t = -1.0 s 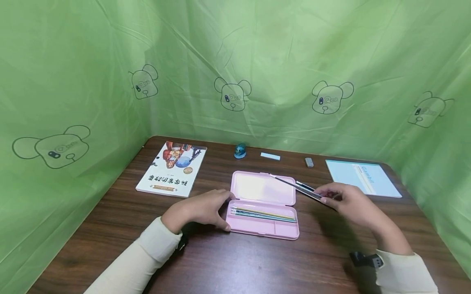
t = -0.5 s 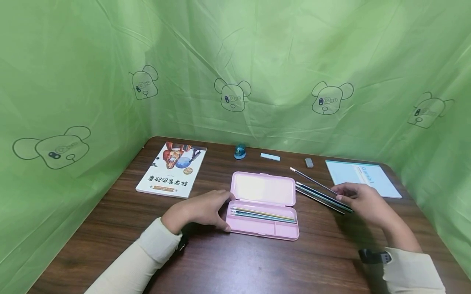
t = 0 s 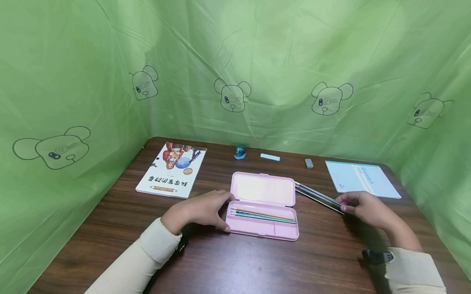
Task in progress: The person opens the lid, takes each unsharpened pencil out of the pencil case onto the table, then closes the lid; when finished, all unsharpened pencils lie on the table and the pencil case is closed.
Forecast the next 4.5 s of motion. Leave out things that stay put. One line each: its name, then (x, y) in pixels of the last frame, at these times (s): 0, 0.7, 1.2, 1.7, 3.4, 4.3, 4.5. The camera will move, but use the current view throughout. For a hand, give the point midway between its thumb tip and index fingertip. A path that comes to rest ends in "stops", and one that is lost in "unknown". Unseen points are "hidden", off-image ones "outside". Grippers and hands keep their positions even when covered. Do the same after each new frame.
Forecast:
right hand: (339, 208) (341, 211) (340, 211) (340, 211) (292, 213) (280, 220) (282, 221)

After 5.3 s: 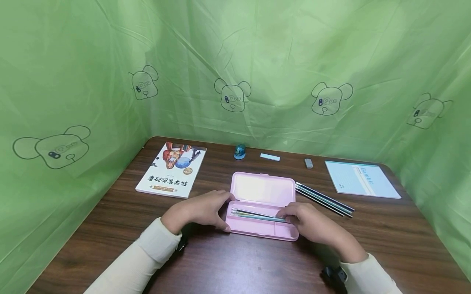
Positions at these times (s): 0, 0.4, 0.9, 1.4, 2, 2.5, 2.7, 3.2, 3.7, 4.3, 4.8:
teal pencil: (262, 218) (262, 218) (262, 218) (269, 208) (308, 187) (320, 193) stops
right hand: (283, 221) (281, 224) (283, 223) (292, 214) (327, 199) (336, 203) (335, 204) (338, 202) stops

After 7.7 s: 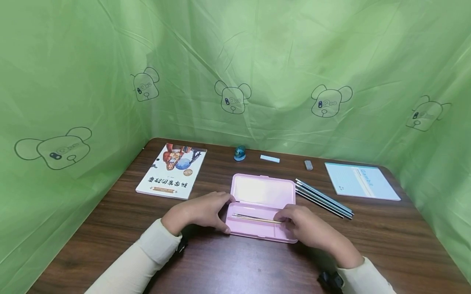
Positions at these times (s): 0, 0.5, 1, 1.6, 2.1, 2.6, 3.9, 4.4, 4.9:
yellow pencil: (263, 220) (267, 215) (285, 197) (308, 187) (320, 194) (324, 198) (324, 230) stops
right hand: (279, 226) (285, 220) (305, 207) (328, 199) (339, 205) (344, 212) (339, 216) (325, 206) (282, 218)

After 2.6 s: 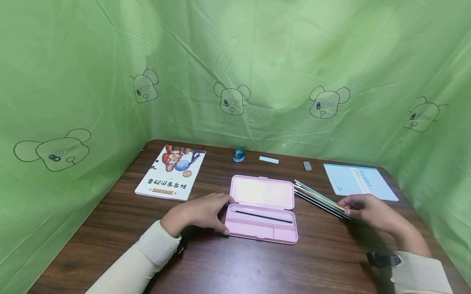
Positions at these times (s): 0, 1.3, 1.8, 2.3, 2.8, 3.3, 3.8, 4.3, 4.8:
yellow pencil: (323, 198) (323, 231) stops
right hand: (343, 213) (338, 217) (324, 206) (282, 218) (275, 225) (276, 227) (277, 227) (278, 226) (285, 219)

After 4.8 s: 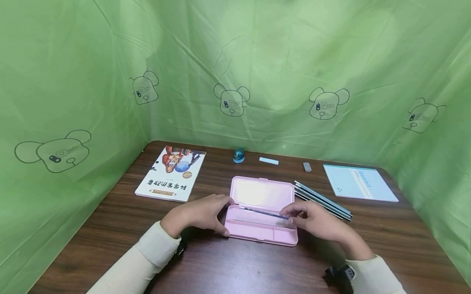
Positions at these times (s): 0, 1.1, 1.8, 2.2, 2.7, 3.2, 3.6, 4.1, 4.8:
black pencil: (268, 213) (309, 192) (321, 200) (321, 204) (321, 206) (322, 210) stops
right hand: (285, 220) (324, 203) (338, 211) (336, 215) (335, 216) (335, 216) (335, 215) (320, 216) (281, 227)

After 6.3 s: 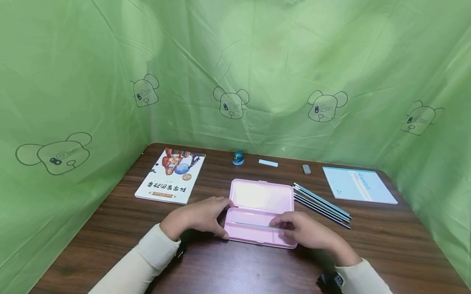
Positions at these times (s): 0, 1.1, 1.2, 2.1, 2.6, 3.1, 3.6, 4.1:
pale gray-green pencil: (261, 226) (266, 229) (267, 228) (314, 190) (319, 198) stops
right hand: (275, 232) (279, 229) (281, 228) (331, 198) stops

